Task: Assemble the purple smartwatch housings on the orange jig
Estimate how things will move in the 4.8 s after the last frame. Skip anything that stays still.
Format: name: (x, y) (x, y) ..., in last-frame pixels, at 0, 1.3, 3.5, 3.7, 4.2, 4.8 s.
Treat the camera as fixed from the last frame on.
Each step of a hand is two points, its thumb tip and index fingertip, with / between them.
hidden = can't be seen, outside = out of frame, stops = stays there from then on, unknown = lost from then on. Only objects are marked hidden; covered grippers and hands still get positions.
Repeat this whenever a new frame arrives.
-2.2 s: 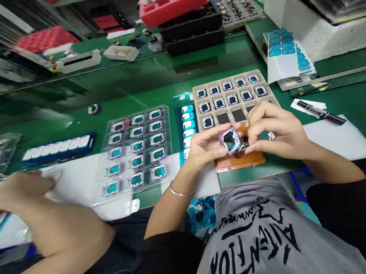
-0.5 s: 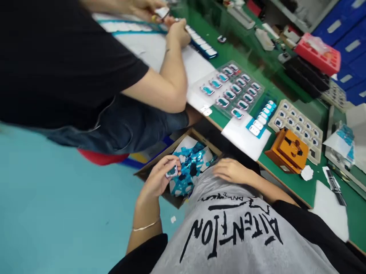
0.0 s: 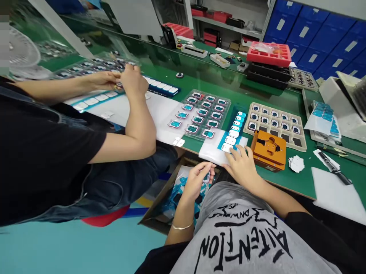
purple smartwatch housing: (208, 174) (258, 114) hidden (222, 168) (270, 127) (267, 144)
small black and white plate: hidden (269, 111) (265, 147) stops
left hand: (212, 164)/(214, 168) (268, 109)/(258, 118) unknown
right hand: (224, 162)/(225, 153) (275, 118)/(270, 116) (265, 147)/(265, 144) (267, 145)/(266, 147) (271, 137)/(273, 132) (361, 139)/(346, 152)

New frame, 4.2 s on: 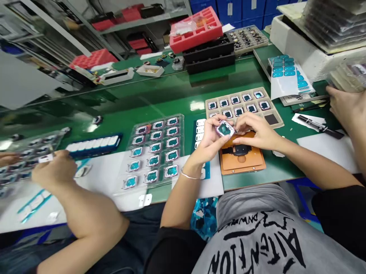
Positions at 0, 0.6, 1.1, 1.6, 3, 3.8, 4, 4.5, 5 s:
purple smartwatch housing: (225, 130) (237, 145) (248, 136) (239, 147) (238, 148) (237, 149) (239, 148) (216, 130) (217, 133)
small black and white plate: (241, 150) (241, 150) (241, 150) hidden hidden hidden hidden (220, 133) (222, 135)
left hand: (229, 137)/(219, 125) (242, 158)/(232, 134) (237, 174)/(241, 137) (235, 166)/(231, 129) (234, 162)/(233, 136) (181, 112)/(197, 115) (200, 119)/(212, 120) (229, 154)/(218, 116) (228, 155)/(220, 113)
right hand: (232, 142)/(234, 131) (337, 84)/(327, 104) (250, 140)/(242, 137) (238, 152)/(233, 147) (236, 156)/(230, 144) (225, 142)/(221, 136) (239, 158)/(236, 145) (220, 127)/(214, 127) (223, 128)/(220, 128)

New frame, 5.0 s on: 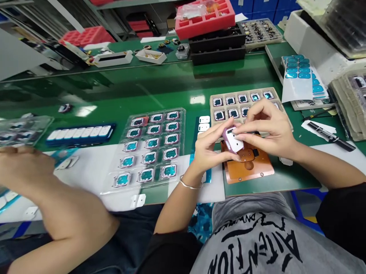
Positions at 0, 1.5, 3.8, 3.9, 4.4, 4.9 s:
purple smartwatch housing: (232, 140) hidden hidden (169, 96) (164, 108) (164, 108)
blue film strip of white plates: (203, 141) (203, 141) (203, 141) (203, 141) (203, 141) (190, 156)
small black and white plate: (204, 119) (204, 119) (204, 119) (204, 119) (204, 119) (201, 110)
left hand: (240, 165)/(235, 117) (171, 117)/(207, 97) (210, 137)/(199, 123) (209, 137)/(199, 123) (201, 133)/(194, 123) (199, 124)/(196, 116)
right hand: (237, 134)/(232, 133) (283, 151)/(286, 151) unknown

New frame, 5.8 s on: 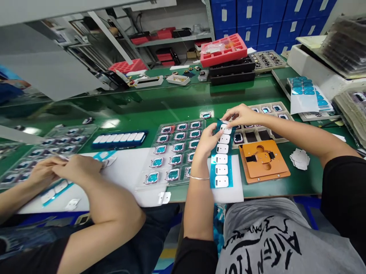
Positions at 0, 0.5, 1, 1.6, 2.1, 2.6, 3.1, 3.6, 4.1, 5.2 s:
blue film strip of white plates: (222, 155) (224, 153) (223, 152) (219, 147) (218, 147) (225, 153) (229, 154) (226, 154) (226, 155) (226, 143)
small black and white plate: (226, 124) (224, 121) (218, 120) (213, 116) (218, 115) (233, 118) (246, 117) (241, 111) hidden (263, 156)
left hand: (224, 130)/(224, 127) (222, 132)/(214, 130) (215, 128)/(207, 121) (217, 128)/(204, 117) (221, 127)/(217, 116) (233, 136)/(231, 123) (239, 140)/(237, 131) (236, 139)/(234, 130) (236, 143)/(233, 119) (233, 145)/(239, 141)
right hand: (226, 128)/(222, 122) (222, 123)/(222, 117) (216, 121)/(219, 117) (210, 115)/(217, 114) (217, 119)/(216, 117) (231, 119)/(231, 114) (238, 115)/(244, 109) (237, 108)/(237, 105) (244, 115)/(240, 116) (261, 154)/(260, 154)

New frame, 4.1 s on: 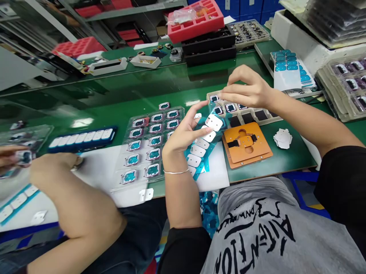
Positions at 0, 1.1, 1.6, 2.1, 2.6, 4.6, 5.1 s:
purple smartwatch housing: (220, 123) (220, 123) (230, 120) (243, 124) (246, 135) hidden hidden
blue film strip of white plates: (203, 143) (196, 136) stops
left hand: (215, 129)/(209, 103) (217, 132)/(222, 127) (236, 126)/(227, 125) (247, 142)/(232, 109) (247, 149)/(241, 127) unknown
right hand: (219, 96)/(218, 99) (243, 138)/(242, 139) (247, 124)/(248, 120) (247, 136)/(246, 127) (246, 144)/(242, 137) unknown

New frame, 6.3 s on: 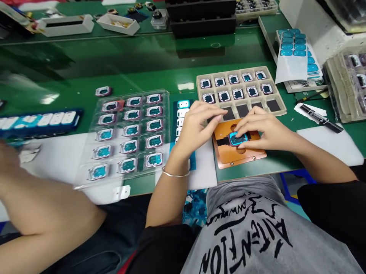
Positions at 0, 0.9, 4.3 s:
purple smartwatch housing: (238, 138) (239, 137) (242, 117)
left hand: (223, 116)/(228, 114) (227, 121)/(231, 119) (240, 149)/(239, 145)
right hand: (237, 146)/(235, 140) (236, 146)/(243, 136) (242, 135)/(241, 123)

